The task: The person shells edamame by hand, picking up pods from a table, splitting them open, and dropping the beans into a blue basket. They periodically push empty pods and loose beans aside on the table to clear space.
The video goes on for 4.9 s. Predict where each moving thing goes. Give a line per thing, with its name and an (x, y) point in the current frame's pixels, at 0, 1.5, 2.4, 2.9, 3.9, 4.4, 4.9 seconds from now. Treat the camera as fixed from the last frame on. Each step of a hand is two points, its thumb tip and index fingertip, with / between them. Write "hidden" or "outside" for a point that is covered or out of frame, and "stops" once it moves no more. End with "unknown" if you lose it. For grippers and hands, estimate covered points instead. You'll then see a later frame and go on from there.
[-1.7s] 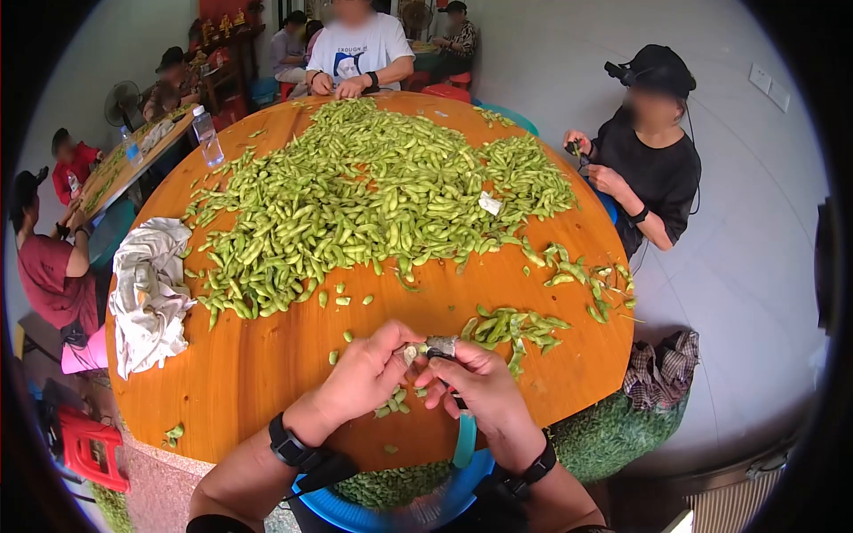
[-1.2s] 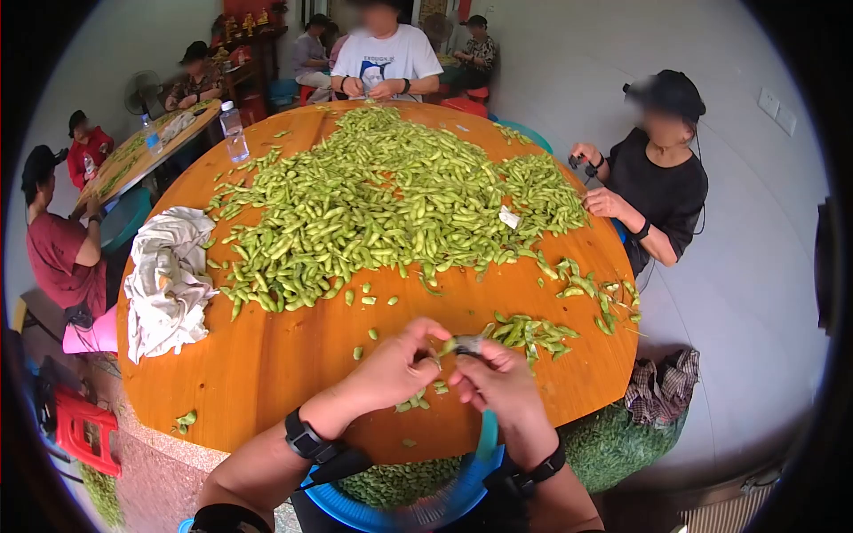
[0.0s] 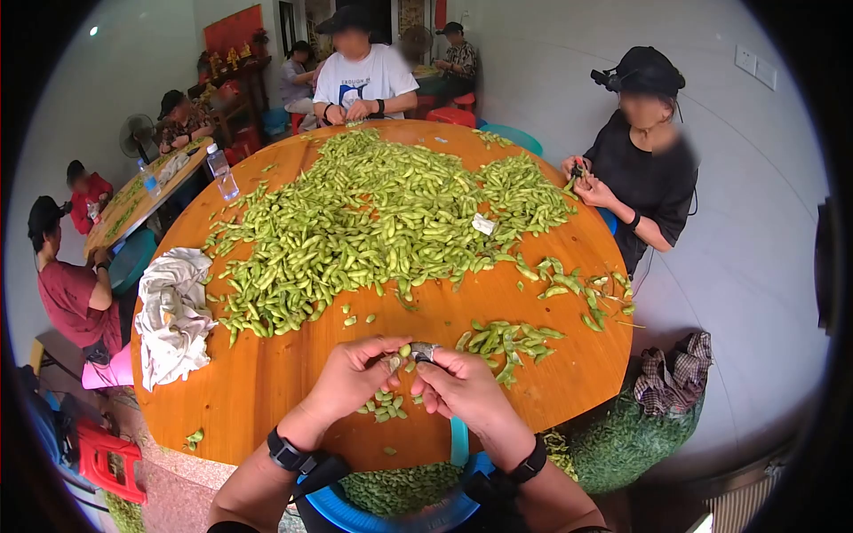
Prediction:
teal-handled shelling tool: (454, 408) (454, 407) (423, 362) (451, 411) (429, 383) (455, 410) (431, 390)
green edamame pod: (404, 352) (408, 356) (404, 360) (405, 364) (399, 365) (406, 361) (409, 378)
left hand: (393, 360)/(405, 335) (396, 368)/(409, 343) (401, 377)/(411, 349) (400, 378)/(410, 351) (395, 377)/(401, 352) (403, 373)/(415, 357) (396, 382)/(401, 370)
right hand: (422, 365)/(414, 371) (414, 365)/(410, 364) (415, 378)/(410, 379) (417, 375)/(410, 373) (412, 378)/(410, 380) (423, 374)/(413, 378) (423, 396)/(423, 392)

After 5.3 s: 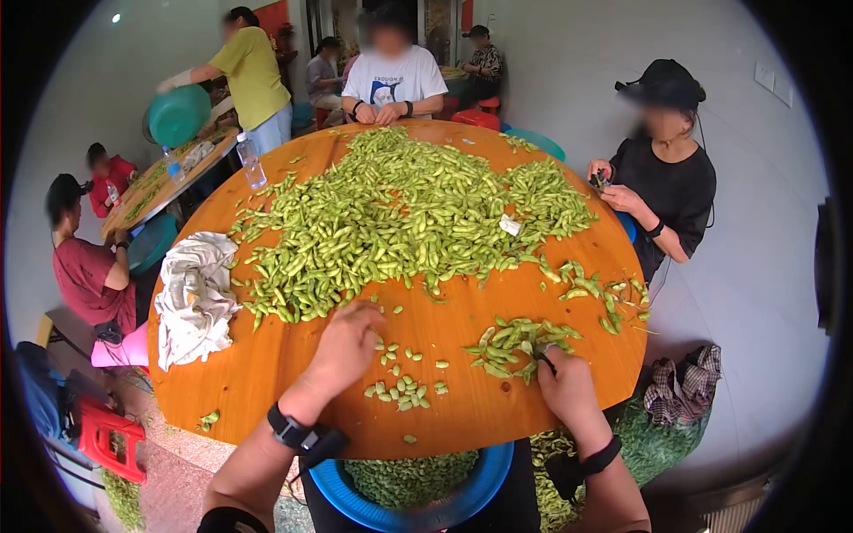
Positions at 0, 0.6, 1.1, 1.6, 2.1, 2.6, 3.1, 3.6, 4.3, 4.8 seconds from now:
teal-handled shelling tool: (546, 362) (575, 392) (575, 398) (574, 395) (531, 391) (485, 390) (484, 385) (488, 380) (473, 394) (470, 401)
handful of shelled beans: (401, 389) (441, 405) (470, 512) hidden hidden hidden hidden hidden hidden hidden
left hand: (367, 330)/(380, 321) (438, 378)/(454, 371) (462, 497)/(472, 488) (381, 280)/(386, 264) (443, 346)/(448, 323) (447, 357)/(453, 338) (443, 348)/(452, 331) (446, 342)/(458, 316) (432, 335)/(445, 335) (435, 341)/(447, 347)
right hand: (544, 363)/(545, 362) (558, 350)/(554, 358) (558, 354)/(554, 363) (557, 353)/(551, 361) (505, 358)/(495, 354) (461, 355)/(455, 357) (460, 343)/(453, 345) (464, 349)/(456, 345) (456, 348)/(449, 353) (454, 357)/(444, 354)

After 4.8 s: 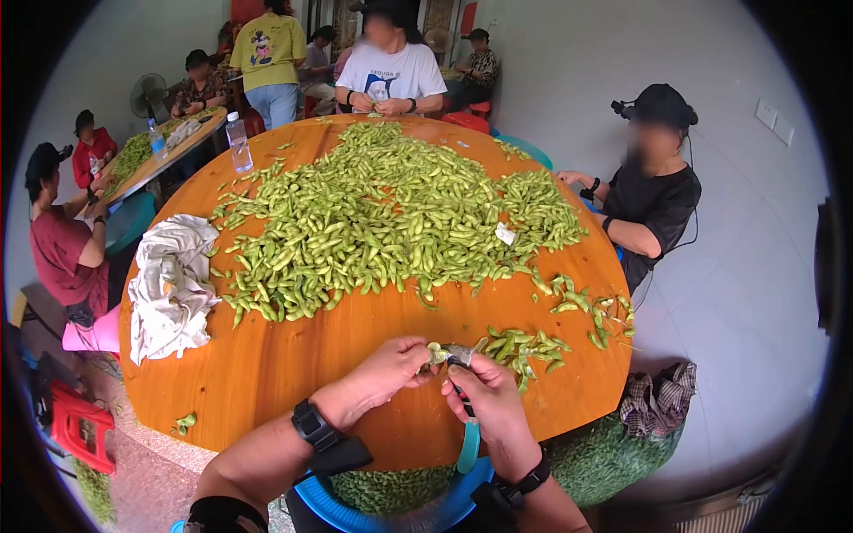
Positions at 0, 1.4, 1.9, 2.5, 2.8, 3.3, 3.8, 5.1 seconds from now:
teal-handled shelling tool: (469, 413) (533, 427) (563, 409) (563, 409) (560, 409) (559, 410) (502, 418) (488, 412)
green edamame pod: (439, 353) (519, 369) hidden hidden hidden hidden hidden hidden
green edamame pod: hidden hidden hidden hidden (403, 319) (413, 313) (461, 358) (448, 355)
left hand: (431, 350)/(443, 356) (420, 427)/(426, 423) (454, 469)/(457, 457) (365, 271)/(356, 265) (392, 327)/(385, 320) (407, 311)/(414, 301) (449, 364)/(466, 347) (436, 356)/(450, 353)
right hand: (453, 368)/(443, 365) (531, 379)/(523, 369) (561, 366)/(554, 364) (560, 367)/(550, 361) (557, 368)/(547, 365) (556, 369)/(546, 366) (476, 375)/(465, 375) (462, 368)/(452, 368)

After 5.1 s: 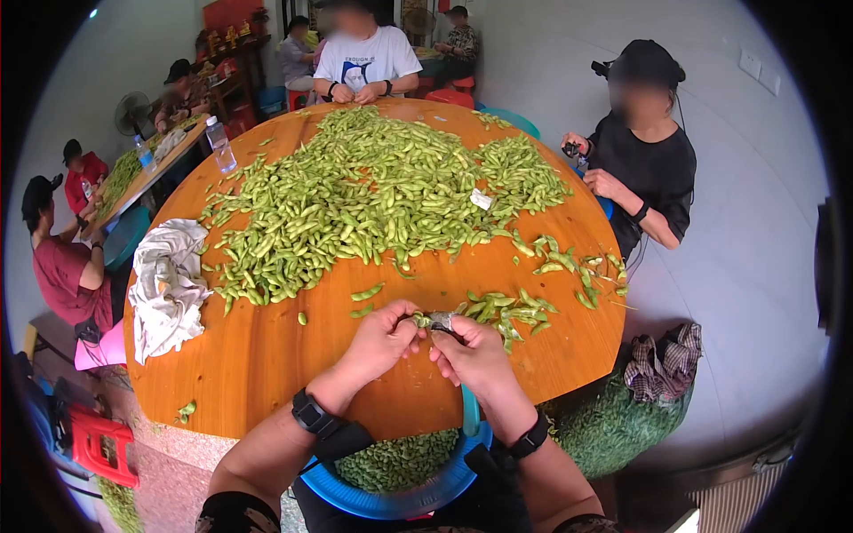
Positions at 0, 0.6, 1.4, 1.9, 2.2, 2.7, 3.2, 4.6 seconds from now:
teal-handled shelling tool: (465, 377) (497, 371) (544, 373) (478, 414) (459, 382) (463, 408) (471, 414) (469, 412)
green edamame pod: (421, 321) (463, 312) hidden hidden hidden hidden hidden hidden
short green edamame pod: (303, 318) (303, 318) (307, 327) (418, 363) (426, 362) (420, 360) (426, 367) (427, 369)
left hand: (411, 323)/(425, 319) (410, 337)/(425, 329) (308, 327)/(306, 314) (415, 371)/(425, 351) (419, 378)/(428, 349) (416, 374)/(419, 352) (423, 376)/(429, 354) (420, 370)/(439, 351)
right hand: (435, 332)/(426, 334) (482, 319)/(473, 311) (535, 329)/(527, 333) (443, 382)/(432, 380) (438, 381)/(434, 389) (433, 373)/(422, 364) (440, 376)/(430, 372) (434, 369)/(440, 379)

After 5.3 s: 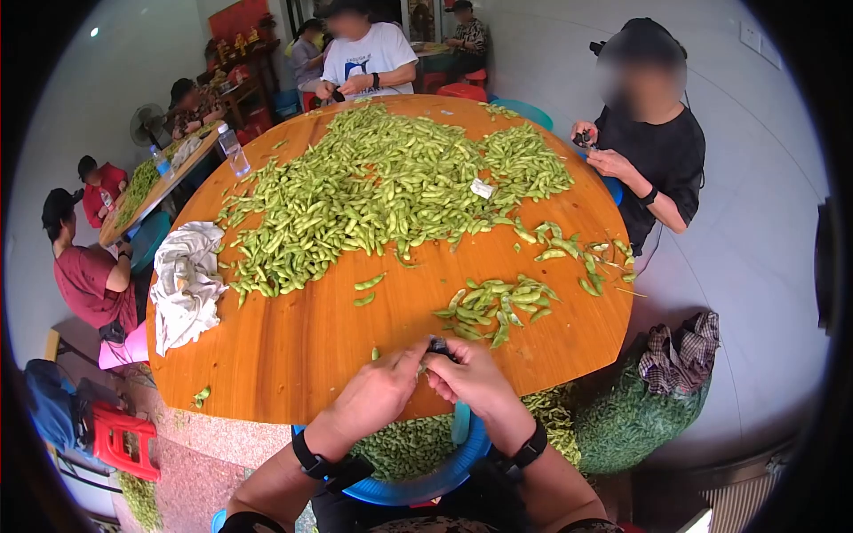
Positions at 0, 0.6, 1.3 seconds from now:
teal-handled shelling tool: (458, 396) (457, 399) (516, 352)
short green edamame pod: (425, 362) (421, 363) (490, 310)
left hand: (413, 378)/(422, 339) (410, 366)/(418, 356) (362, 291)/(365, 278)
right hand: (428, 358)/(428, 364) (428, 363)/(428, 369) (498, 323)/(493, 324)

